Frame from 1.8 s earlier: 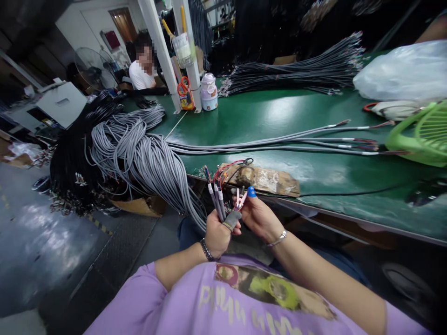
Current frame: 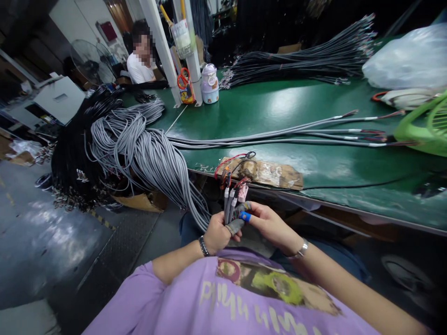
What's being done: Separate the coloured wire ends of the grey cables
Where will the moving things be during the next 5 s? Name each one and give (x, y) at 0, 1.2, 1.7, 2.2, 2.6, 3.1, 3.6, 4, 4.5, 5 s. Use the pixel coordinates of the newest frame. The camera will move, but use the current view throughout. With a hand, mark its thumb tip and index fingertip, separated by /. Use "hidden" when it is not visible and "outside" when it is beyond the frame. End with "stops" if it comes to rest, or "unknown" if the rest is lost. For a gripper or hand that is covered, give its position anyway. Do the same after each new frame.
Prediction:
bunch of grey cables with coloured wire ends: (229, 208) (224, 206) (227, 205) (224, 206) (219, 205) (215, 198) (223, 201) (228, 203) (222, 203) (225, 200)
left hand: (244, 219)/(239, 223) (240, 214)/(235, 219) (243, 216)/(239, 220) (240, 215)/(236, 218) (234, 211)/(230, 215) (233, 204)/(231, 209) (238, 203)/(235, 207) (240, 207)/(236, 212) (238, 208)/(235, 213) (243, 206)/(241, 211)
right hand: (238, 216)/(240, 217) (238, 213)/(242, 216) (241, 204)/(249, 212) (238, 214)/(240, 216) (237, 211)/(242, 215) (252, 188)/(243, 199) (247, 181)/(237, 191) (247, 179)/(238, 188) (245, 186)/(237, 192) (249, 182)/(233, 194)

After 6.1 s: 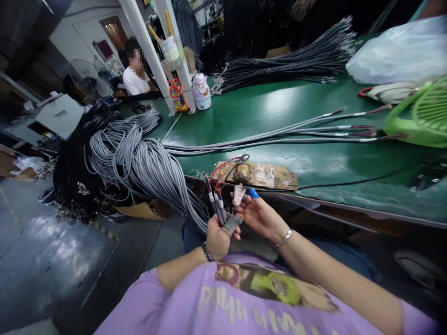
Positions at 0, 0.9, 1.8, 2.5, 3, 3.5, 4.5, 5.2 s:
bunch of grey cables with coloured wire ends: (219, 210) (243, 235) (216, 222) (220, 221) (213, 216) (219, 220) (218, 213) (224, 202)
left hand: (237, 216)/(235, 221) (257, 251)/(256, 241) (232, 226)/(237, 226) (233, 224)/(232, 232) (226, 219)/(225, 223) (233, 226)/(229, 231) (233, 220)/(229, 228) (242, 212)/(237, 220)
right hand: (249, 190)/(242, 200) (252, 235)/(247, 234) (231, 231)/(233, 236) (228, 219)/(232, 223) (230, 221)/(232, 226) (227, 220)/(231, 222) (242, 209)/(240, 214) (244, 184)/(236, 200)

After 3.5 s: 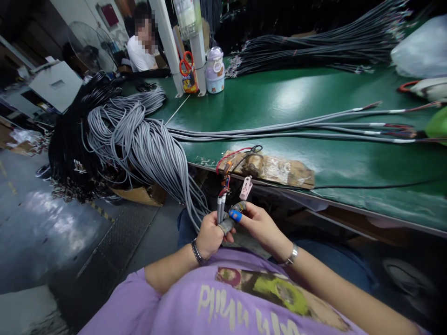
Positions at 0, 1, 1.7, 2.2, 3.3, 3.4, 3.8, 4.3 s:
bunch of grey cables with coloured wire ends: (221, 211) (221, 205) (230, 193) (232, 195) (230, 195) (230, 195) (230, 197) (226, 198)
left hand: (235, 219)/(230, 224) (237, 213)/(231, 221) (250, 206)/(242, 213) (252, 209)/(243, 216) (252, 205)/(245, 212) (252, 206)/(245, 213) (251, 209)/(243, 217) (248, 207)/(240, 216)
right hand: (230, 213)/(234, 215) (248, 203)/(245, 207) (254, 176)/(242, 192) (257, 174)/(240, 189) (253, 174)/(237, 187) (252, 174)/(239, 185) (258, 174)/(241, 187) (254, 177)/(241, 189)

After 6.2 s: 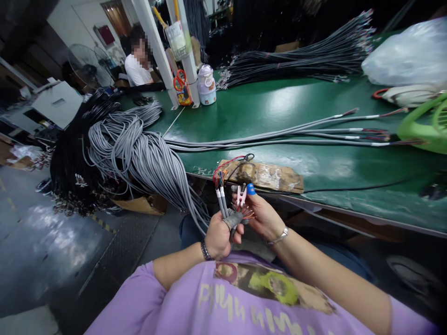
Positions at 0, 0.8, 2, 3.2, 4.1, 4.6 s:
bunch of grey cables with coloured wire ends: (223, 205) (229, 217) (229, 216) (226, 204) (226, 210) (228, 216)
left hand: (243, 211)/(240, 219) (246, 228)/(239, 228) (243, 224)/(239, 229) (240, 210)/(241, 217) (240, 217)/(240, 222) (240, 221)/(238, 228)
right hand: (246, 183)/(237, 193) (235, 224)/(236, 220) (237, 219)/(240, 221) (245, 185)/(235, 197) (250, 189)/(239, 204) (238, 219)/(241, 222)

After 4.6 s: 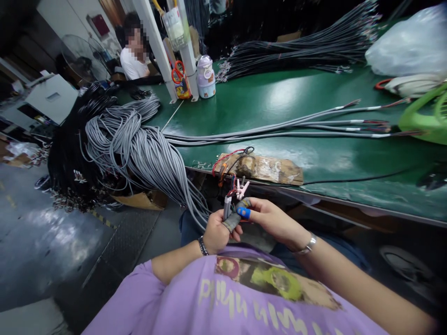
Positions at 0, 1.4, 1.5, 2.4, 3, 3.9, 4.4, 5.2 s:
left hand: (240, 213)/(237, 221) (241, 216)/(238, 228) (239, 215)/(236, 226) (240, 214)/(238, 224) (240, 214)/(237, 224) (241, 223)/(234, 233) (243, 224)/(235, 232) (241, 219)/(236, 232)
right hand: (237, 211)/(240, 214) (238, 215)/(242, 216) (239, 216)/(244, 218) (245, 211)/(242, 202) (240, 217)/(241, 209) (239, 216)/(243, 220) (235, 216)/(238, 219) (237, 215)/(237, 209)

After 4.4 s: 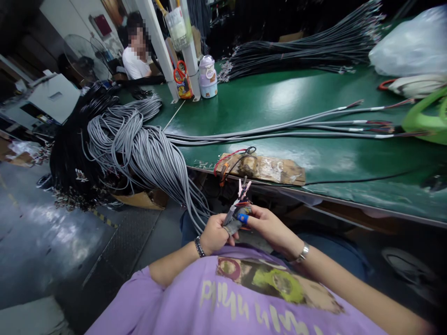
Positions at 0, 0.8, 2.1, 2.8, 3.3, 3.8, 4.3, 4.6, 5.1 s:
bunch of grey cables with coloured wire ends: (230, 215) (228, 212) (228, 196) (234, 214) (229, 206) (228, 208) (224, 209) (220, 206) (224, 193)
left hand: (245, 224)/(236, 232) (243, 219)/(237, 232) (244, 200)/(243, 211) (250, 218)/(243, 230) (244, 213)/(241, 220) (244, 214)/(241, 222) (240, 212)/(238, 220) (236, 210)/(236, 217) (244, 198)/(245, 207)
right hand: (237, 216)/(239, 219) (239, 215)/(239, 209) (248, 175)/(238, 189) (239, 212)/(240, 214) (246, 209)/(246, 213) (240, 210)/(244, 215) (235, 207)/(239, 212) (246, 198)/(247, 207) (249, 178)/(241, 194)

